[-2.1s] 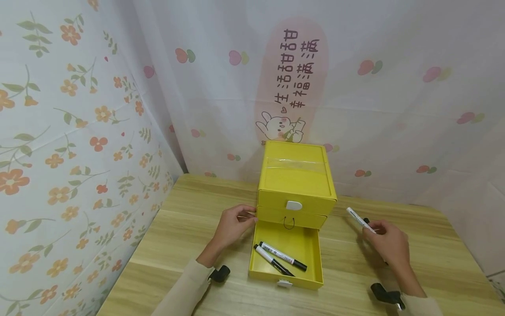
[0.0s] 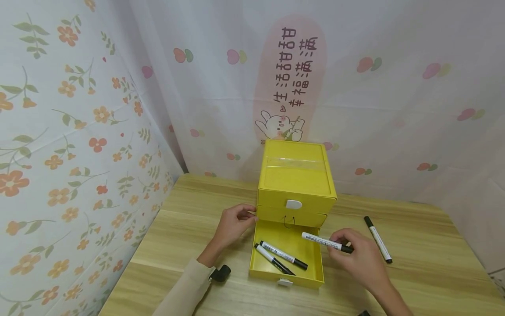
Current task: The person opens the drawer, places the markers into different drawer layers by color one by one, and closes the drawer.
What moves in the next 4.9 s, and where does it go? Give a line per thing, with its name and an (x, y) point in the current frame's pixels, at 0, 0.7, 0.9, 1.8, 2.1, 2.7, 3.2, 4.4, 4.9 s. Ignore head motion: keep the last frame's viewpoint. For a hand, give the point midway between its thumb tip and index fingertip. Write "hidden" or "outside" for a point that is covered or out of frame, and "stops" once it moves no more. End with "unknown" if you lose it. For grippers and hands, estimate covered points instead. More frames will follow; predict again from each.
white marker with black cap: (327, 242) (302, 241) (297, 240) (288, 245) (286, 250) (289, 252) (292, 259) stops
right hand: (333, 246) (309, 244) (305, 244) (297, 249) (299, 253) (297, 255) (303, 251) (354, 228) (373, 230)

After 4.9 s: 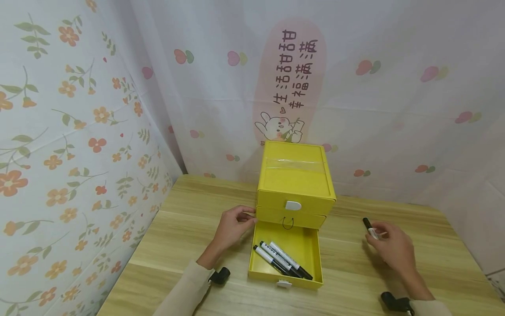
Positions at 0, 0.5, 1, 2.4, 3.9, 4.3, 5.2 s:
white marker with black cap: (374, 234) (376, 239) (377, 238) (374, 236) (366, 236) (365, 236) (361, 236)
right hand: (372, 232) (377, 236) (376, 238) (374, 235) (368, 237) (367, 237) (363, 237)

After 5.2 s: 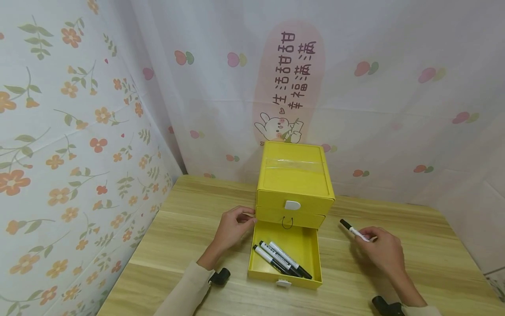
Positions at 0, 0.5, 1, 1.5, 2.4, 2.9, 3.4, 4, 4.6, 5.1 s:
white marker with black cap: (359, 235) (356, 236) (351, 237) (347, 239) (343, 243) (339, 245) (335, 247) (331, 248) (327, 249) (319, 246)
right hand: (362, 237) (358, 238) (354, 240) (351, 243) (349, 249) (346, 251) (342, 253) (337, 254) (334, 255) (326, 252)

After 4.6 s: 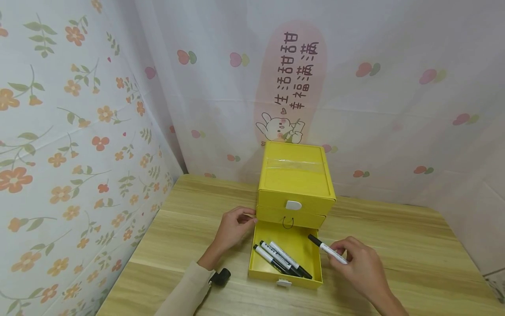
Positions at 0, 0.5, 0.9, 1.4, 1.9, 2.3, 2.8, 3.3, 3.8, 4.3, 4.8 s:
white marker with black cap: (327, 249) (320, 246) (309, 243) (298, 243) (294, 247) (291, 251) (289, 251) (302, 240) (306, 247) (309, 242) (309, 242)
right hand: (335, 255) (327, 252) (317, 249) (306, 248) (301, 252) (300, 258) (299, 255) (301, 257) (304, 257) (299, 279) (294, 289)

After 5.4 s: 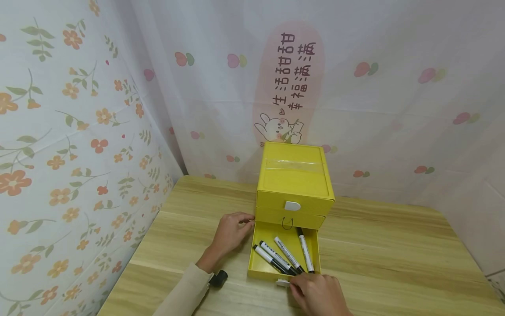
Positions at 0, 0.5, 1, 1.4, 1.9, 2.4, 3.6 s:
yellow drawer with white handle: (285, 255) (284, 248) (285, 238) (284, 233) (285, 228) stops
right hand: (293, 286) (293, 276) (295, 262) (295, 253) (295, 242) (296, 237) (296, 235)

